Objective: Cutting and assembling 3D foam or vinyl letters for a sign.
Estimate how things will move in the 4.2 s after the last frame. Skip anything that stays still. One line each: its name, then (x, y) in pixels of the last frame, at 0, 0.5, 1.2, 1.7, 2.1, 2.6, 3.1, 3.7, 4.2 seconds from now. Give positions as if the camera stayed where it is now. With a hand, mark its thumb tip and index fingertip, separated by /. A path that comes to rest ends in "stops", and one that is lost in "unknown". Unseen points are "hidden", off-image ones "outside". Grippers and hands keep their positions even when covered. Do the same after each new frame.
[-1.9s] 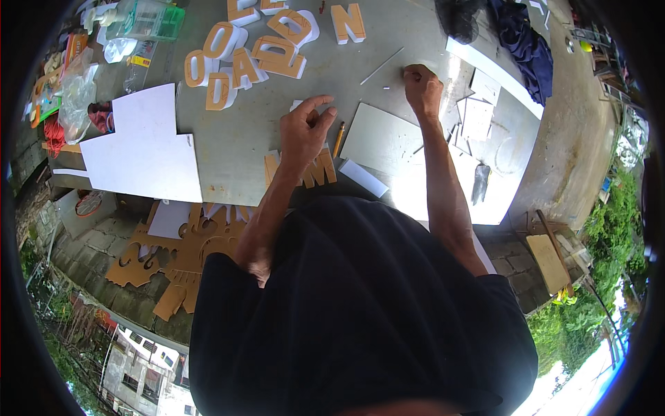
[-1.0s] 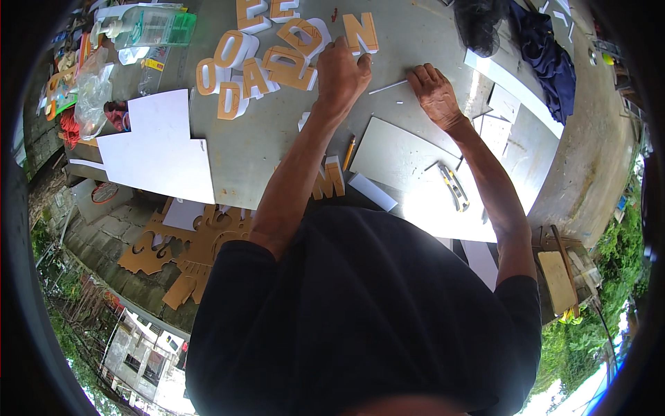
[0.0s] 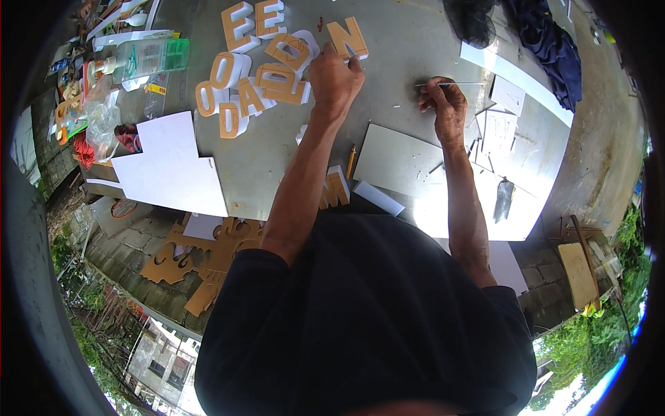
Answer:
brown and white 3D letter N: (347, 40) (336, 54) (377, 107) (376, 106) (376, 106) (376, 105) (376, 104) (355, 78) (361, 87)
thin white stick: (449, 84) (432, 59) (371, 25) (369, 27) (366, 28) (365, 27) (369, 24) (431, 68) (407, 85)
left hand: (354, 60)/(340, 54) (323, 78)/(321, 64) (354, 105)/(363, 93) (351, 107)/(360, 93) (354, 108)/(361, 93) (356, 106)/(361, 92) (354, 104)/(360, 91) (339, 93)/(336, 79) (354, 102)/(344, 91)
right hand: (431, 81)/(428, 84) (408, 60)/(404, 59) (355, 37)/(352, 35) (353, 36)/(351, 32) (352, 36)/(350, 31) (351, 35)/(351, 32) (355, 34)/(352, 33) (423, 64)/(410, 63) (402, 80)/(394, 72)

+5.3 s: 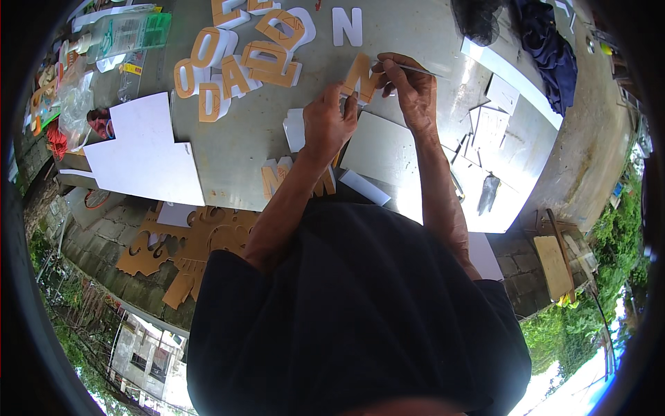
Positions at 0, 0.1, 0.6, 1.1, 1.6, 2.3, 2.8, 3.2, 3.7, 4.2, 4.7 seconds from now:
brown and white 3D letter N: (361, 79) (360, 79) (361, 78) (360, 78) (361, 79) (361, 78) (378, 95) stops
thin white stick: (412, 69) (410, 68) (408, 67) (404, 65) (409, 67) (408, 66) (382, 21) (377, 21) (373, 21) (374, 20) (388, 19)
left hand: (353, 97)/(343, 84) (354, 98)/(343, 84) (354, 98)/(343, 84) (354, 97)/(344, 85) (353, 97)/(344, 84) (353, 98)/(344, 84) (354, 95)/(354, 82) (352, 89)/(352, 74) stops
right hand: (388, 62)/(379, 57) (387, 61)/(378, 57) (384, 61)/(375, 57) (381, 61)/(374, 56) (386, 61)/(377, 58) (383, 59)/(376, 56) (359, 17)/(351, 17) (355, 18)/(347, 15) (355, 31)/(344, 19) (350, 30)/(344, 20) (359, 18)/(355, 13)

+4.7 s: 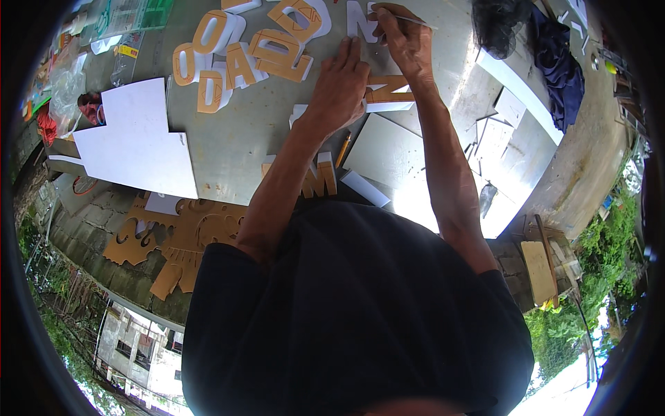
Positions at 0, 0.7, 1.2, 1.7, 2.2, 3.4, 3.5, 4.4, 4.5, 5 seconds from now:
brown and white 3D letter N: (389, 93) (383, 93) (383, 94) (382, 94) (383, 94) (386, 93) (385, 93) (387, 91) (387, 91) (380, 63)
thin white stick: (409, 20) (441, 110) (423, 105) (420, 104) (425, 107) (431, 89) (431, 90) (453, 95) (461, 95) (461, 84)
left hand: (363, 89)/(364, 72) (371, 111)/(358, 106) (375, 114)/(360, 108) (375, 113)/(362, 107) (374, 113)/(362, 108) (376, 109)/(370, 85) (375, 109)/(371, 85) (382, 120)/(365, 81) (390, 122)/(364, 76) (392, 86)/(366, 69)
right hand: (379, 16)/(375, 9) (414, 90)/(407, 82) (399, 88)/(395, 80) (397, 88)/(394, 81) (401, 90)/(397, 85) (403, 76)/(398, 72) (403, 77)/(398, 72) (430, 78)/(419, 76) (439, 78)/(426, 77) (444, 76)/(435, 84)

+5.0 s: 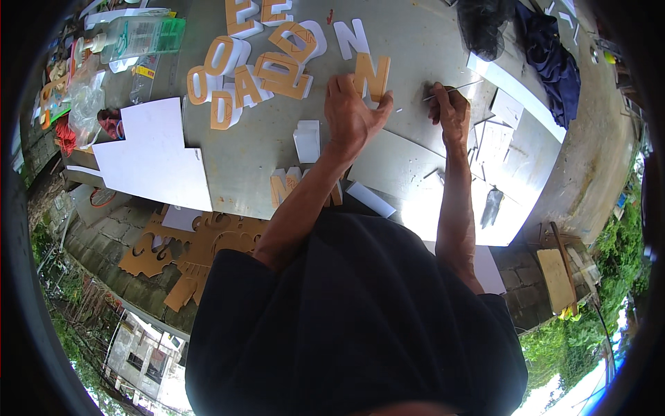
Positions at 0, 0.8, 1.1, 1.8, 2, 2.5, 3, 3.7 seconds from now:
brown and white 3D letter N: (372, 77) (348, 34) (348, 34) (348, 34) (348, 34) (348, 34) (348, 34) hidden
thin white stick: (453, 89) (455, 83) (410, 47) (406, 38) (433, 66) (417, 101) stops
brown and white 3D letter V: (308, 140) (308, 140) (308, 140) (308, 140) (308, 140) (308, 140) (322, 133) (377, 152)
left hand: (388, 98)/(361, 84) (381, 63)/(330, 46) (360, 71)/(324, 44) (363, 90)/(336, 64) (312, 146)/(301, 130) (281, 166)/(265, 152) (281, 167)/(271, 154) (291, 176)/(276, 158)
right hand: (437, 84)/(431, 94) (437, 79)/(431, 92) (408, 58)/(407, 72) (402, 49)/(396, 52) (435, 74)/(436, 71) (358, 127)/(364, 110) (318, 135)/(337, 100) (387, 153)/(391, 120)

